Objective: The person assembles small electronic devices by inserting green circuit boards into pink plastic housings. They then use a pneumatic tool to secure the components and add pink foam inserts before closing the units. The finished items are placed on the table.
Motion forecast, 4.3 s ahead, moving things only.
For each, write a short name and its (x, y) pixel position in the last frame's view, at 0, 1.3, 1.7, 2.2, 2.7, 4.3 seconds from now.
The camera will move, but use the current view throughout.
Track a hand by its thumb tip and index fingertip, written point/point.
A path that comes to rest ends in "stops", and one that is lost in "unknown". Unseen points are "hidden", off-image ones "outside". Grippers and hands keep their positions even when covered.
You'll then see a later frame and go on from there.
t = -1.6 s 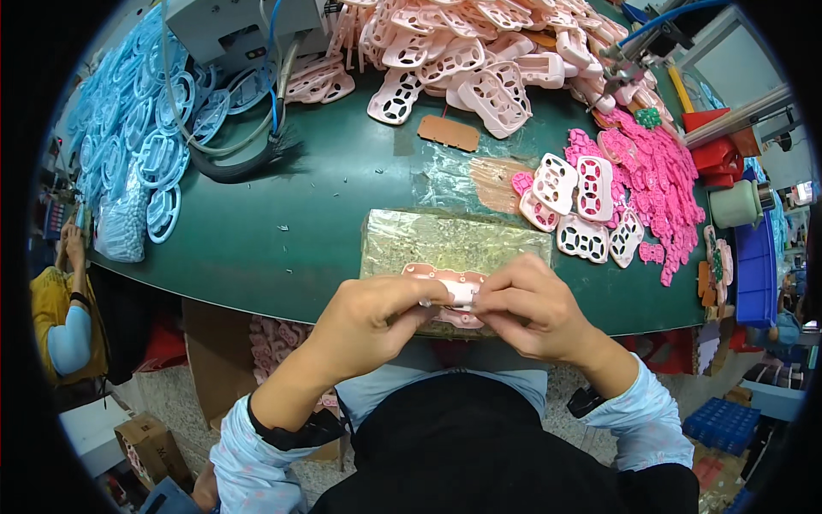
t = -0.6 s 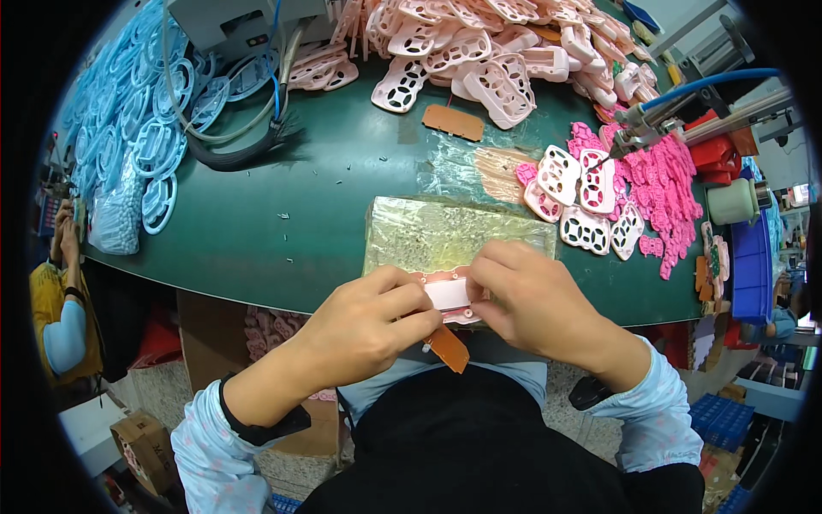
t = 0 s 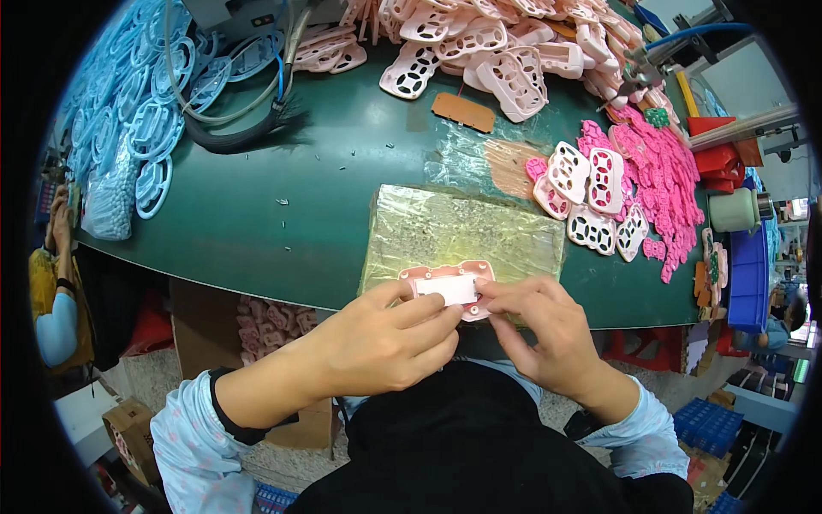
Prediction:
pale pink housing base: (447, 289) (457, 285) (440, 304) (437, 305) (445, 306) (448, 313)
left hand: (426, 350)/(440, 335) (430, 337)/(464, 309) (420, 325)/(432, 258) (420, 325)/(429, 266) (428, 326)/(439, 237) (429, 336)/(441, 292)
right hand: (497, 318)/(492, 302) (475, 347)/(474, 327) (472, 282)/(455, 264) (476, 293)/(466, 263) (475, 302)/(457, 256) (483, 294)/(470, 261)

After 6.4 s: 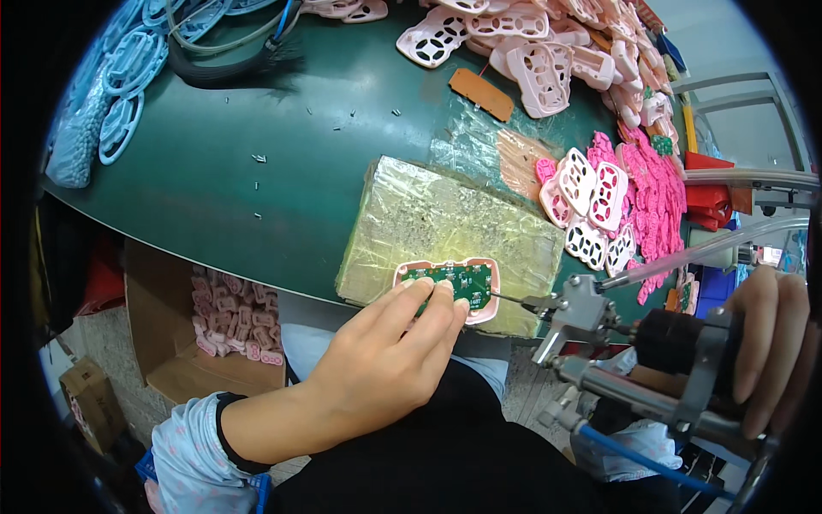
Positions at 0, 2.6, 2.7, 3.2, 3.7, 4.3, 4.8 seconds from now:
pale pink housing base: (448, 289) (456, 289) (468, 297) (473, 284) (460, 272) stops
green circuit board with brown back: (450, 283) (460, 283) (462, 284) (482, 269) (472, 267) stops
pneumatic screwdriver with blue hose: hidden (740, 440) (782, 366) (760, 252) (767, 131) (730, 97) (730, 97)
pale pink perforated housing cover: (575, 181) (575, 181) (575, 181) (575, 181) (575, 181) (558, 155) (561, 232)
left hand: (432, 341)/(459, 306) (448, 347)/(461, 304) (423, 332)/(455, 289) (418, 310)/(445, 265) (525, 213)/(528, 183) (540, 189)/(535, 150) (543, 220)/(541, 196)

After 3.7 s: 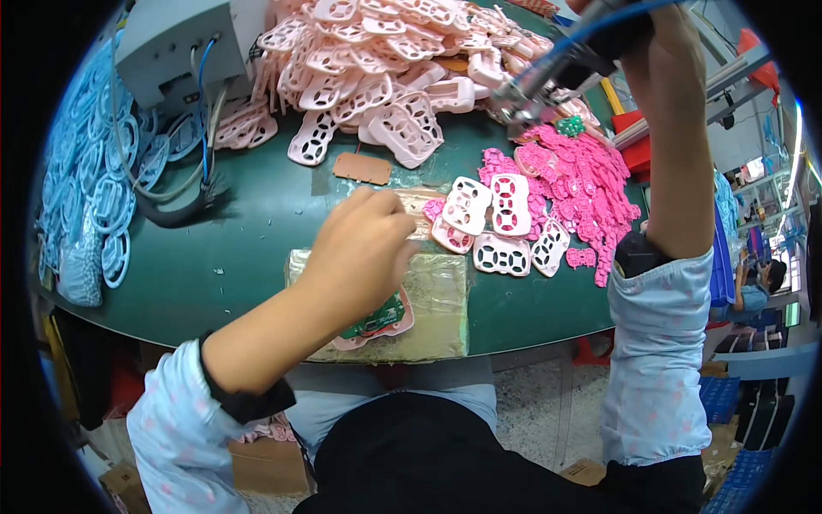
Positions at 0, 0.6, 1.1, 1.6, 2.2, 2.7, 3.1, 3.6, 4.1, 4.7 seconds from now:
pneumatic screwdriver with blue hose: (584, 54) (564, 47) stops
pale pink perforated housing cover: (466, 204) (434, 195) (404, 269) (410, 289) (443, 285) (435, 289) (425, 289) (384, 272) (396, 263) (418, 273)
hot pink button insert: (581, 258) (580, 260) (556, 266) (452, 277) (450, 292) (444, 296) (432, 297) (385, 262) (401, 253) (408, 271)
left hand: (417, 256)/(409, 232) (429, 230)/(417, 199) (362, 270)/(408, 241) (383, 290)/(415, 250) (435, 316)/(438, 257) (423, 318)/(420, 255) (418, 330)/(412, 255) (354, 262)/(377, 267) (380, 251)/(399, 266) (363, 356)/(349, 281)
right hand: outside (588, 265)/(586, 249) (560, 272)/(559, 265) (468, 283)/(467, 272) (447, 266)/(453, 251) (447, 272)/(447, 263) (456, 258)/(447, 259) (424, 311)/(419, 272) (417, 307)/(421, 280) (438, 304)/(418, 260)

